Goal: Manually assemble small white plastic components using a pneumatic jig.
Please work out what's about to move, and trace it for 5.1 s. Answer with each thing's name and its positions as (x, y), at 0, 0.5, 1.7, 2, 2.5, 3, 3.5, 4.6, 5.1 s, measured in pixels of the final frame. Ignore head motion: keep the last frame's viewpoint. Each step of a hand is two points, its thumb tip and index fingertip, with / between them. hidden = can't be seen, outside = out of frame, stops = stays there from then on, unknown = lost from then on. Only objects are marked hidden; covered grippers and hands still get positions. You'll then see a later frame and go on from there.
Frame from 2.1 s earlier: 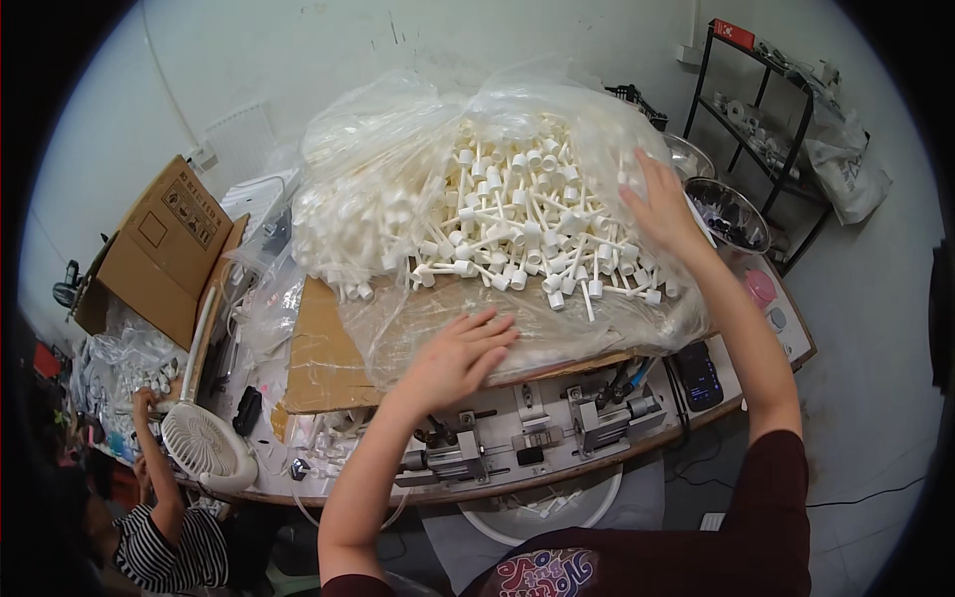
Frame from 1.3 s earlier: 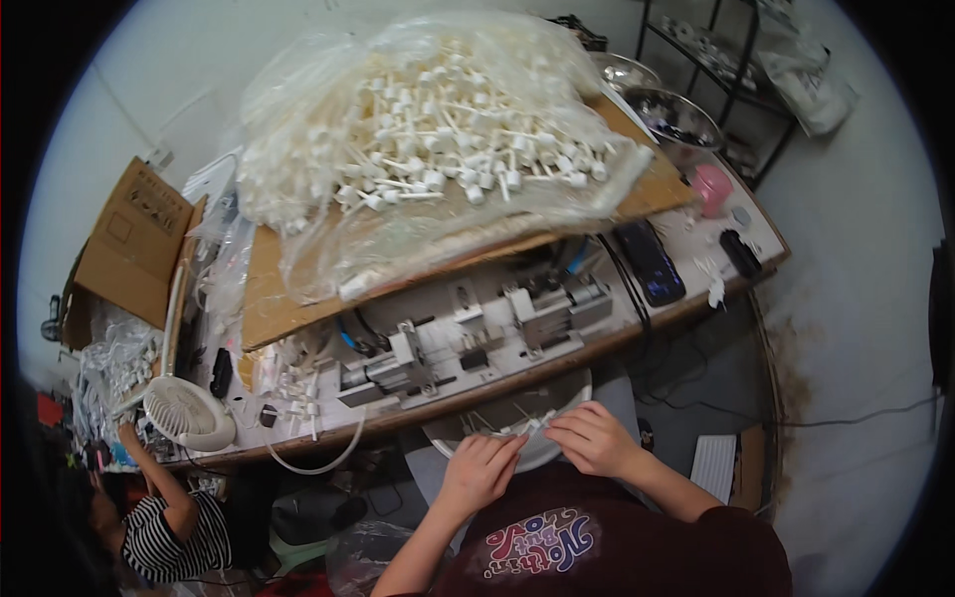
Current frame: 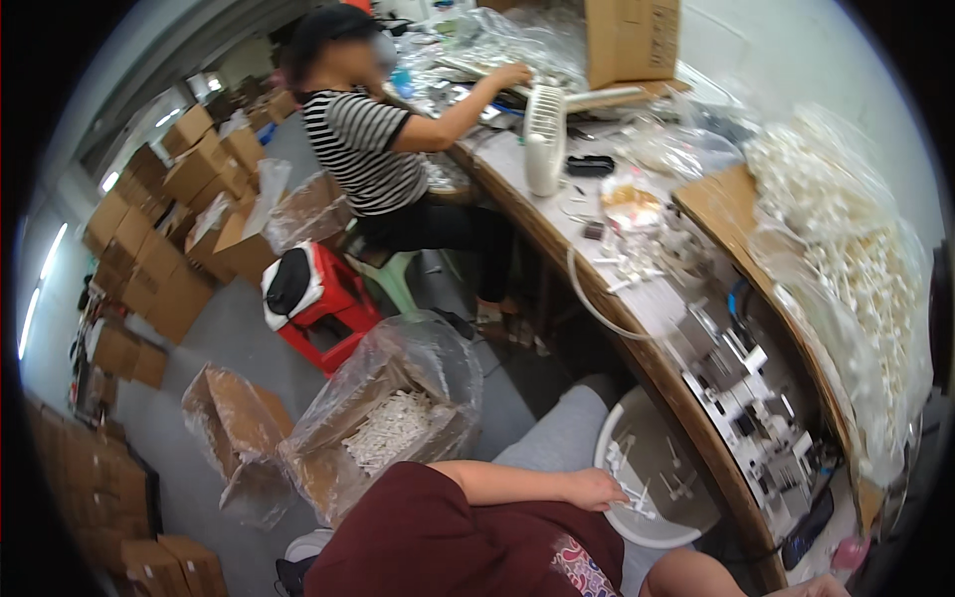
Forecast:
round white plastic basket: (657, 470) (661, 471) (680, 481) stops
left hand: (602, 511)/(625, 501) (606, 509)/(617, 501) (630, 513)/(652, 518) (660, 514)/(679, 496) (539, 442)/(555, 343) (697, 562)/(802, 472) (611, 461)/(615, 371) (844, 352)/(844, 340) (830, 353)/(839, 331)

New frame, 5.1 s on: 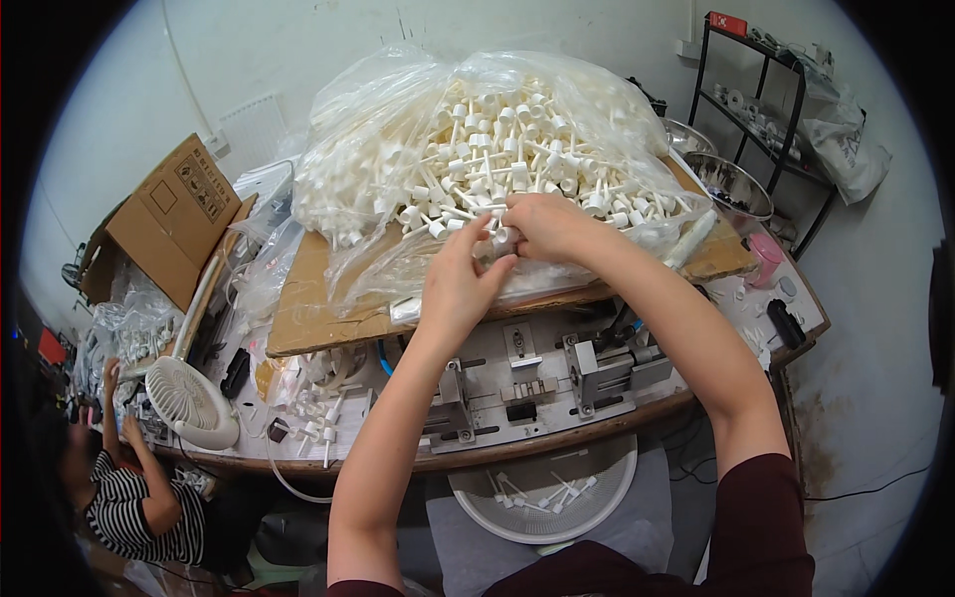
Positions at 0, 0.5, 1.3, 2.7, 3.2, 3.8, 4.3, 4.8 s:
white plastic cap with stem: (503, 234) (524, 266) (518, 397) hidden hidden hidden hidden hidden
white plastic cap with stem: hidden (551, 272) (601, 408) (516, 399) (528, 461) hidden hidden hidden
white plastic cap with stem: hidden hidden hidden hidden hidden hidden (547, 241) (527, 228)
left hand: (509, 260)/(495, 234) (532, 287)/(530, 240) (523, 442)/(523, 420) (550, 515)/(544, 500) (522, 519)/(520, 520) (535, 520)/(531, 523) (536, 531)/(535, 529) (523, 499)/(525, 491)
right hand: (522, 249)/(519, 239) (556, 260)/(542, 248) (574, 443)/(586, 387) (534, 442)/(533, 432) (732, 339)/(724, 340) (607, 231)/(599, 196) (564, 232)/(547, 229) (545, 218)/(527, 208)

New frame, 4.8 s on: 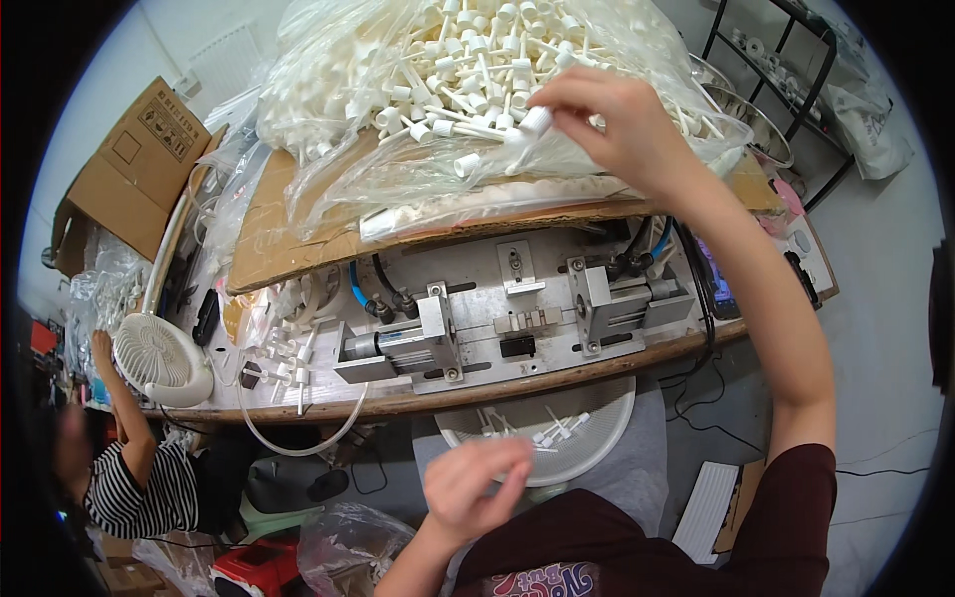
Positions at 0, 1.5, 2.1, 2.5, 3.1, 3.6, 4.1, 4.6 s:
white plastic cap with stem: (531, 127) (516, 333) (514, 329) (514, 329) (539, 410) hidden hidden hidden
white plastic cap with stem: hidden hidden hidden hidden (555, 124) (680, 128) (545, 349) (513, 371)
white plastic cap with stem: hidden hidden hidden hidden hidden (679, 154) (567, 374) (746, 323)
left hand: (520, 454)/(523, 445) (525, 381)/(522, 358) (523, 379)/(522, 359) (524, 379)/(521, 357) (555, 472)/(551, 432) (572, 480)/(568, 421) (561, 408)/(562, 376) (521, 411)/(520, 380)
right hand: (554, 117)/(533, 104) (745, 258)/(734, 251) (750, 140)/(730, 117) (560, 142)/(502, 126) (571, 150)/(567, 133) (652, 127)/(654, 127) (556, 400)/(561, 356) (763, 289)/(741, 290)

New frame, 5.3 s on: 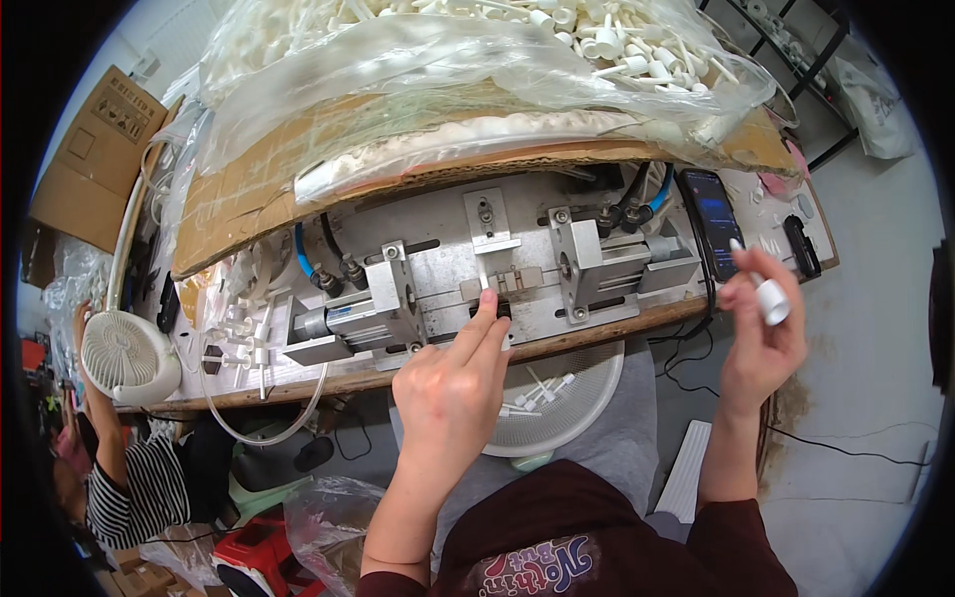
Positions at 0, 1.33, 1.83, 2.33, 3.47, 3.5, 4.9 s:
white plastic cap with stem: (762, 287) (485, 288) hidden hidden hidden hidden hidden
left hand: (499, 354)/(499, 326) (553, 461)/(550, 435) (534, 466)/(530, 454) (525, 463)/(523, 456) (543, 454)/(533, 451) (549, 451)/(536, 448) (504, 472)/(499, 464)
right hand: (741, 287)/(746, 254) (509, 350)/(506, 333) (752, 240)/(742, 233) (747, 258)/(753, 245) (758, 224)/(746, 214) (766, 226)/(756, 215) (508, 443)/(496, 432)

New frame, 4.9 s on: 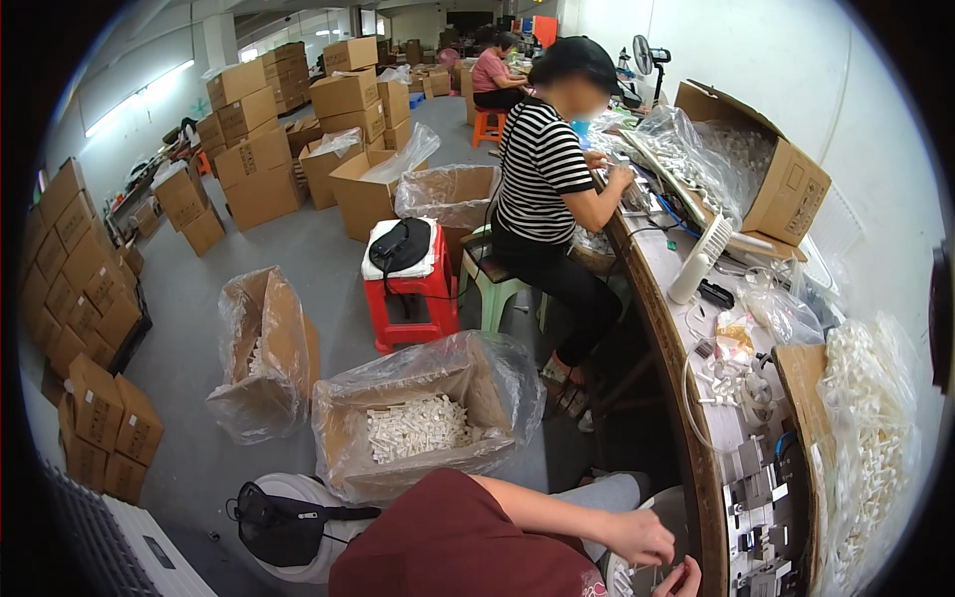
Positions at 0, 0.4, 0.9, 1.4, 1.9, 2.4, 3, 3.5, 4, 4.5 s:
large clear plastic bag of white parts: (868, 440) (868, 440) (868, 440) (868, 440) (868, 440) (867, 481) (870, 472) (864, 449) stops
left hand: (656, 565)/(664, 561) (780, 397)/(787, 372) unknown
right hand: (684, 564)/(688, 556) (655, 576)/(658, 569) (645, 570)/(649, 565) (645, 569)/(653, 563) (826, 559)/(844, 550) (822, 562)/(821, 557) (863, 460)/(883, 469) (845, 479)/(867, 473) (838, 502)/(851, 481) (833, 515)/(855, 496)

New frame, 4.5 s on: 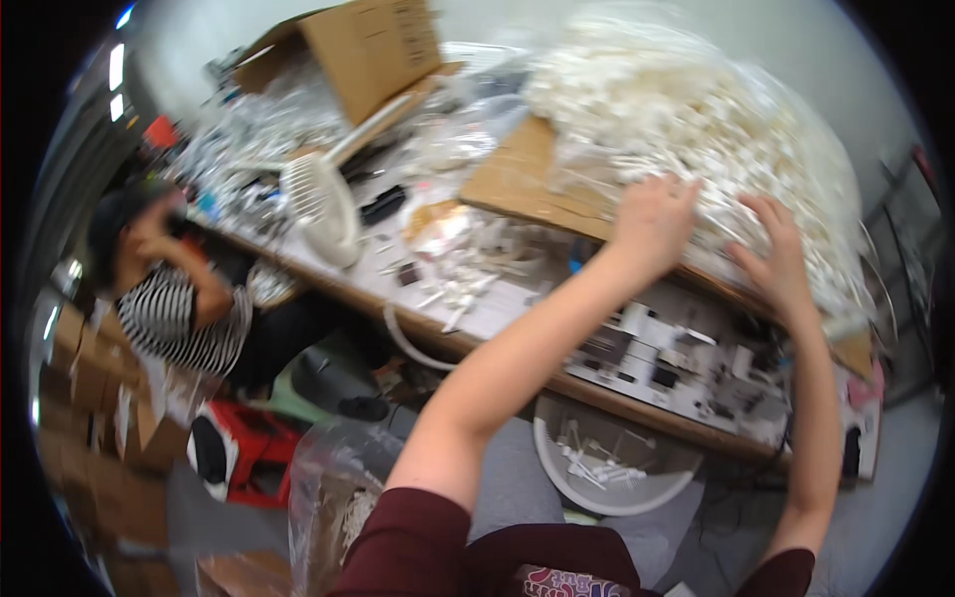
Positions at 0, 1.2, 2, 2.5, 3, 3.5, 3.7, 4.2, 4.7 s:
white plastic cap with stem: hidden (667, 376) (665, 370) (632, 430) hidden hidden hidden hidden hidden
white plastic cap with stem: hidden (789, 265) (730, 372) (667, 374) (668, 365) hidden hidden hidden hidden
white plastic cap with stem: hidden hidden hidden hidden (694, 192) (671, 369) (666, 376) (669, 366) hidden
white plastic cap with stem: hidden hidden hidden hidden hidden (762, 250) (759, 249) (746, 293) (684, 402)
left hand: (688, 219)/(695, 185) (653, 416)/(667, 392) (652, 409)/(667, 388) (702, 217)/(703, 190) (700, 201)/(707, 186) (665, 410)/(678, 378) (648, 414)/(663, 392) (654, 410)/(664, 388) (761, 515)/(779, 508)
right hand: (738, 244)/(744, 202) (782, 280)/(788, 267) (715, 402)/(732, 376) (662, 420)/(668, 402) (658, 409)/(666, 393) (767, 259)/(770, 241) (762, 260)/(765, 243) (743, 325)/(751, 304) (659, 435)/(682, 414)

